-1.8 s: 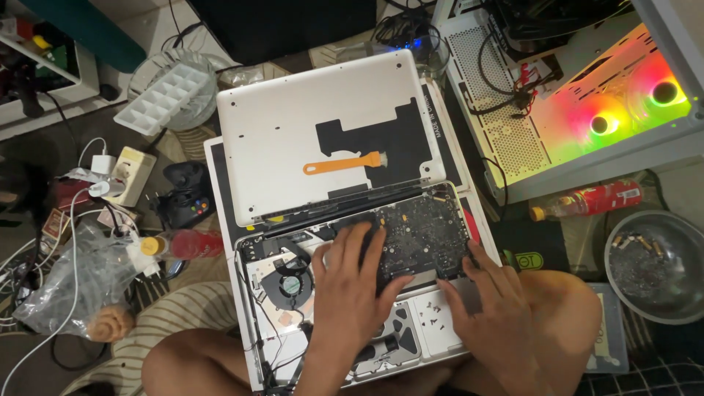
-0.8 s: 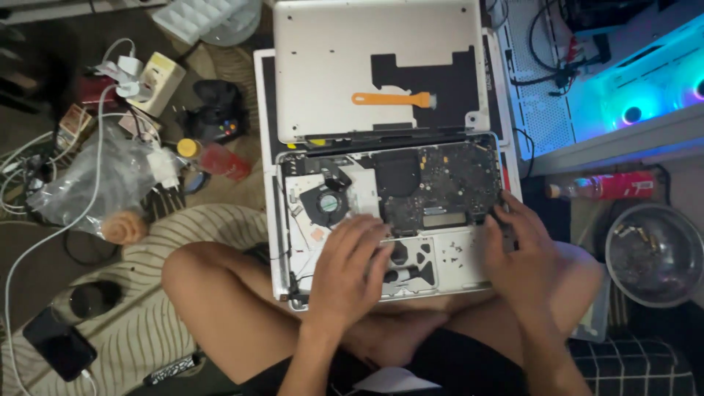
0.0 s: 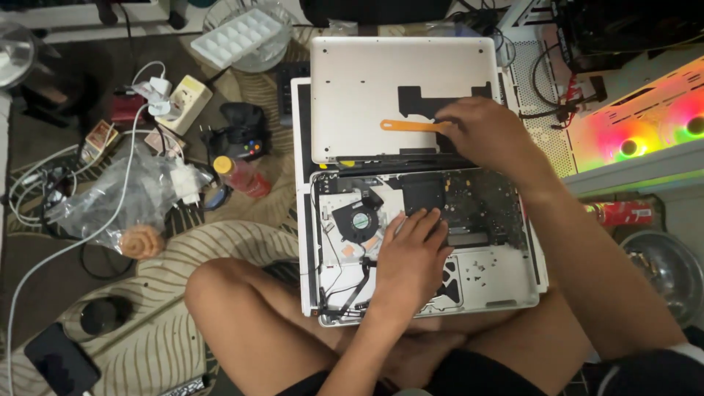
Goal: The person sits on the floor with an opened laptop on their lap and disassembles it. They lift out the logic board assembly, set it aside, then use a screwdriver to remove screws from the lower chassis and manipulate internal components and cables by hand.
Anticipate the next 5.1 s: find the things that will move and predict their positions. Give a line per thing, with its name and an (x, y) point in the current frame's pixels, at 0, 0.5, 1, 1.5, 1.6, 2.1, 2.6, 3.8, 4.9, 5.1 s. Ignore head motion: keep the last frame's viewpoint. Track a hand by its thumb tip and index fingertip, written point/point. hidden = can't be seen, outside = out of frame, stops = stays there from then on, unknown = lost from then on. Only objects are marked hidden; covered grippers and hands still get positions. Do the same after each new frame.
black laptop cooling fan: (357, 220) (357, 220) (362, 223) (348, 228) (363, 236) (375, 215) (367, 218) (367, 226) stops
black and white screwdriver: (430, 308) (430, 308) (430, 308) (430, 308) (430, 308) (430, 308) (430, 308) (435, 287) (596, 327) (605, 309)
left hand: (453, 248)/(445, 223) (452, 251)/(449, 229) (389, 243)/(343, 204) (374, 244)/(343, 207) (393, 253)/(362, 214) (410, 255)/(402, 225) (426, 258)/(410, 229) (395, 275)/(399, 257) (506, 326)/(505, 304) (473, 319)/(470, 301)
right hand: (445, 129)/(440, 119) (544, 262)/(546, 250) (554, 328)/(558, 323) (559, 332)/(563, 326) (556, 331)/(559, 324) (530, 322)/(536, 319) (470, 269)/(475, 247) (432, 310)/(429, 281) (577, 339)/(576, 329) (598, 319)/(593, 310)

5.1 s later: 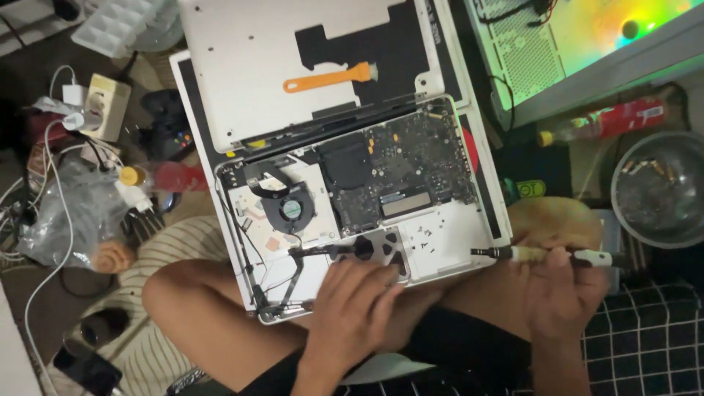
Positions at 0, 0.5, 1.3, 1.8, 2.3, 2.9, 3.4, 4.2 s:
black and white screwdriver: (547, 255) (480, 309) (406, 264) (553, 279) (500, 284) (475, 304) (479, 307) (480, 309)
left hand: (400, 289)/(395, 270) (326, 310)/(327, 285) (314, 287)/(315, 258) (339, 279)/(335, 257) (348, 289)/(352, 266) (387, 319)/(394, 311) (399, 324)/(404, 319) (399, 315)/(401, 312)
right hand: (558, 252)/(553, 243) (483, 318)/(495, 306) (424, 279)/(444, 253) (573, 291)/(577, 272) (520, 303)/(542, 272) (483, 319)/(504, 293) (482, 326)/(494, 300) (480, 328)/(502, 303)

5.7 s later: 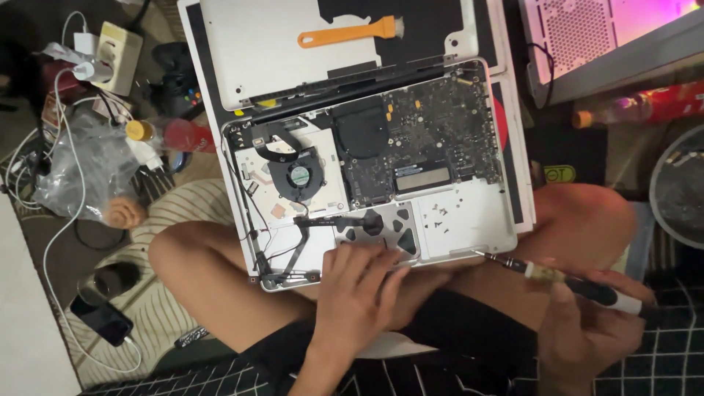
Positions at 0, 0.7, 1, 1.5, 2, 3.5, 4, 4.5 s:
black and white screwdriver: (574, 285) (580, 254) (564, 248) (551, 249) (575, 268) (601, 353) (589, 345) (604, 305)
small metal screwdriver bit: (481, 253) (486, 223) (478, 211) (464, 215) (471, 249) (473, 310) (469, 304) (482, 291)
left hand: (404, 271)/(399, 250) (410, 250)/(401, 233) (408, 248)/(404, 232) (410, 252)/(405, 235) (458, 243)/(457, 220) (469, 312)/(463, 291) (465, 312)/(462, 295) (470, 304)/(467, 298)
right hand: (559, 289)/(602, 279) (567, 256)/(615, 249) (551, 250)/(595, 239) (539, 251)/(577, 243) (573, 273)/(606, 258) (653, 359)/(682, 342) (595, 337)/(589, 347) (617, 313)/(611, 286)

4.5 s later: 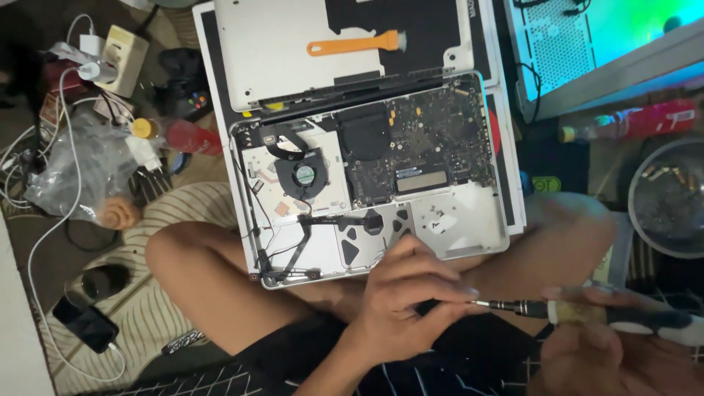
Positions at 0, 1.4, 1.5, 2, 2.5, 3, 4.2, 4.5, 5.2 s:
black and white screwdriver: (588, 315) (554, 100) (553, 99) (550, 96) (540, 88) (528, 81) stops
small metal screwdriver bit: (475, 303) (484, 115) (483, 114) hidden hidden hidden hidden hidden hidden
left hand: (471, 306)/(470, 298) (475, 136)/(469, 101) (476, 136)/(469, 104) (477, 133)/(471, 113) stops
right hand: (600, 322)/(594, 296) (532, 113)/(631, 76) (531, 113)/(628, 75) (528, 106)/(621, 71) (531, 96)/(602, 56) (517, 96)/(581, 54) (514, 94)/(584, 56) (520, 91)/(594, 57) (510, 91)/(573, 50)

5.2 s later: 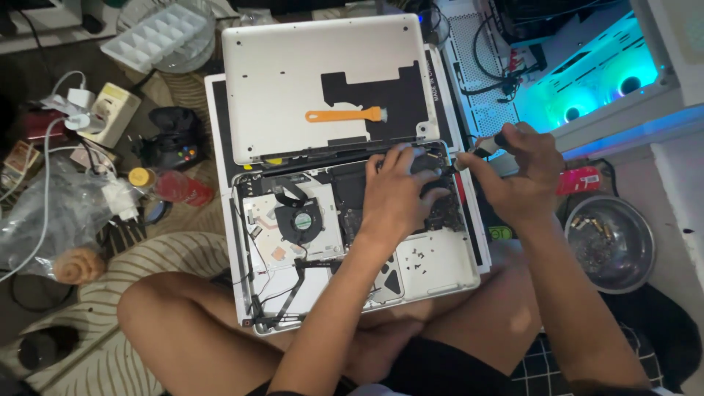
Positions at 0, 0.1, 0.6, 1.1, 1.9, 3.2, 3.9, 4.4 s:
black and white screwdriver: (482, 151) (481, 151) (476, 152) (474, 150) (548, 231) (514, 286) (517, 296) (503, 294)
small metal screwdriver bit: hidden hidden hidden hidden hidden (445, 270) (443, 285) (432, 286)
left hand: (442, 194)/(436, 178) (442, 195)/(436, 178) (444, 195)/(438, 180) (443, 197)/(437, 181) (436, 196)/(431, 185) (409, 282)/(409, 267) (404, 273)/(409, 257) (404, 277)/(410, 254)
right hand: (466, 159)/(508, 132) (469, 163)/(509, 131) (456, 162)/(494, 134) (458, 152)/(498, 126) (556, 222)/(610, 218) (521, 286)/(549, 282) (528, 297)/(548, 289) (513, 292)/(533, 284)

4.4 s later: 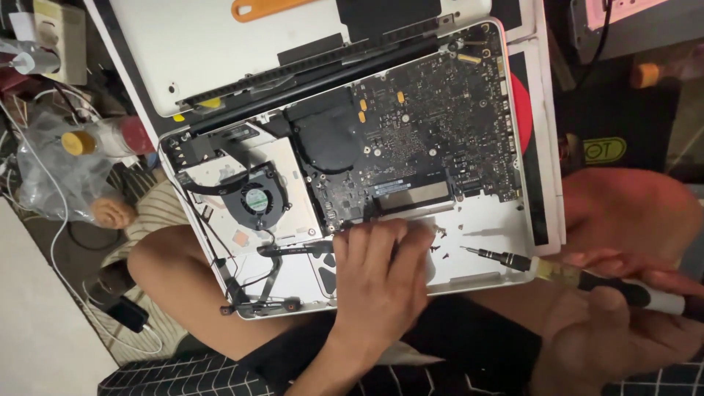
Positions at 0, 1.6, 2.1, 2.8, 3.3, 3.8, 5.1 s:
black and white screwdriver: (588, 280) (570, 296) (584, 324) (563, 263) (571, 262) (580, 303) (581, 276)
small metal screwdriver bit: (471, 250) (471, 279) (480, 308) (476, 242) (483, 239) (482, 280) (485, 260)
left hand: (419, 252)/(427, 224) (443, 254)/(440, 233) (449, 257)/(446, 232) (452, 268)/(448, 241) (453, 264)/(444, 238) (450, 264)/(446, 241) (448, 240)/(458, 209)
right hand: (608, 285)/(658, 273) (588, 276)/(583, 279) (603, 327)/(607, 337) (582, 238)/(507, 281) (599, 255)/(532, 248) (603, 297)/(621, 303) (539, 263)/(504, 278)

